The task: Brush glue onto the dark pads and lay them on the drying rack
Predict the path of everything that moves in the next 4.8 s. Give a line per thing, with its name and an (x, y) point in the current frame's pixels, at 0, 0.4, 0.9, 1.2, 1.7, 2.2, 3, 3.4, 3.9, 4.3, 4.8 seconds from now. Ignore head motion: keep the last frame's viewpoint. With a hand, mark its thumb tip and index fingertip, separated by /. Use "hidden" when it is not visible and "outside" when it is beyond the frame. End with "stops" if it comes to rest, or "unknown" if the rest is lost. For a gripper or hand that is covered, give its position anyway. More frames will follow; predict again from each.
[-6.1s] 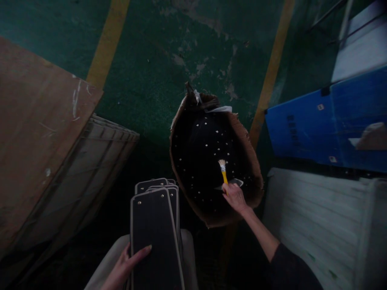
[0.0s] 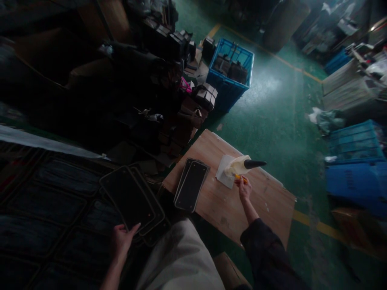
yellow-handled glue brush: (238, 176) (238, 181) (236, 180) (243, 185) (218, 181) (115, 189) (129, 233) (103, 186) (114, 241) (90, 195) (119, 239)
dark pad with light trim: (127, 198) (127, 200) (129, 201) (132, 203) (130, 203) (129, 204) (125, 204) (125, 206) (125, 203) (126, 206) (127, 202)
left hand: (139, 221)/(126, 226) (139, 225)/(132, 224) (136, 231)/(131, 226) (139, 230)/(135, 227) (135, 230)/(129, 233) (130, 231)/(127, 237) (127, 233)/(124, 239) (127, 234)/(125, 238) (127, 236)/(125, 238) (125, 237)/(125, 237) (127, 238)/(128, 235)
right hand: (242, 177)/(240, 176) (243, 179)/(241, 179) (243, 177)/(240, 177) (247, 182)/(243, 182) (221, 185)/(221, 180) (120, 195)/(116, 193) (133, 230)/(131, 232) (106, 194)/(106, 190) (117, 240)/(118, 239) (93, 198)/(94, 193) (126, 243)/(121, 244)

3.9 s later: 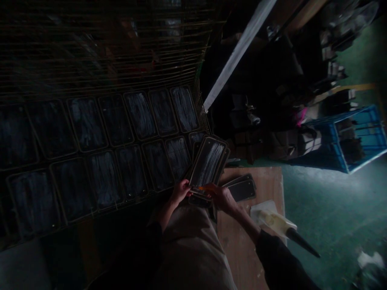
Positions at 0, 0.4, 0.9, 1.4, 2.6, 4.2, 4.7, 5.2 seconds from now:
yellow-handled glue brush: (203, 188) (217, 147) (201, 188) (213, 192) (219, 204) hidden hidden (212, 167)
dark pad with light trim: (207, 165) (207, 167) (208, 165) (207, 165) (206, 167) outside (10, 136) (11, 139)
left hand: (194, 186)/(190, 185) (193, 186)/(190, 185) (192, 187)/(190, 184) (192, 187)/(191, 184) (198, 191)/(194, 185) outside outside (124, 185)/(125, 186)
right hand: (208, 191)/(204, 189) (220, 152)/(217, 148) (204, 196)/(199, 192) (220, 192)/(214, 192) (228, 211)/(222, 207) unknown

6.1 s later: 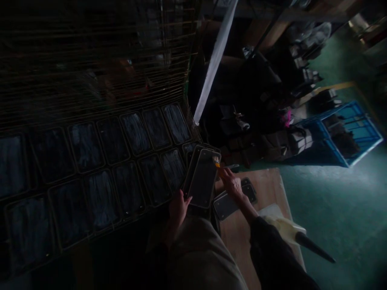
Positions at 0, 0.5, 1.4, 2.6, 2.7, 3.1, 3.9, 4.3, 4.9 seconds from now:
yellow-handled glue brush: (219, 167) (210, 195) (203, 189) (213, 170) (217, 161) (207, 197) (219, 174) (217, 180) (223, 158)
right hand: (220, 175)/(217, 168) (216, 203)/(211, 198) (210, 185)/(205, 187) (219, 175)/(215, 172) (221, 167)/(217, 162) (210, 203)/(205, 199) (225, 176)/(221, 174) (221, 184)/(217, 182) (226, 164)/(223, 160)

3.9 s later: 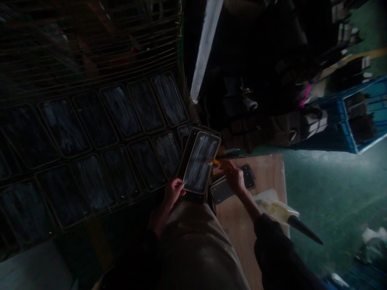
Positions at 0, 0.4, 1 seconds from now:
yellow-handled glue brush: (217, 163) (214, 169) (223, 144)
right hand: (224, 166)/(220, 163) (219, 174)/(215, 171) (226, 152)/(222, 147)

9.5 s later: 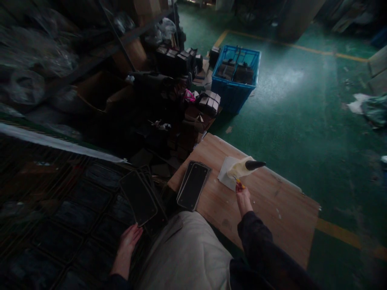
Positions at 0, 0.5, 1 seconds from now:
yellow-handled glue brush: (239, 183) (234, 180) (191, 186)
right hand: (244, 179)/(242, 179) (235, 181)/(235, 179) (195, 191)/(195, 186)

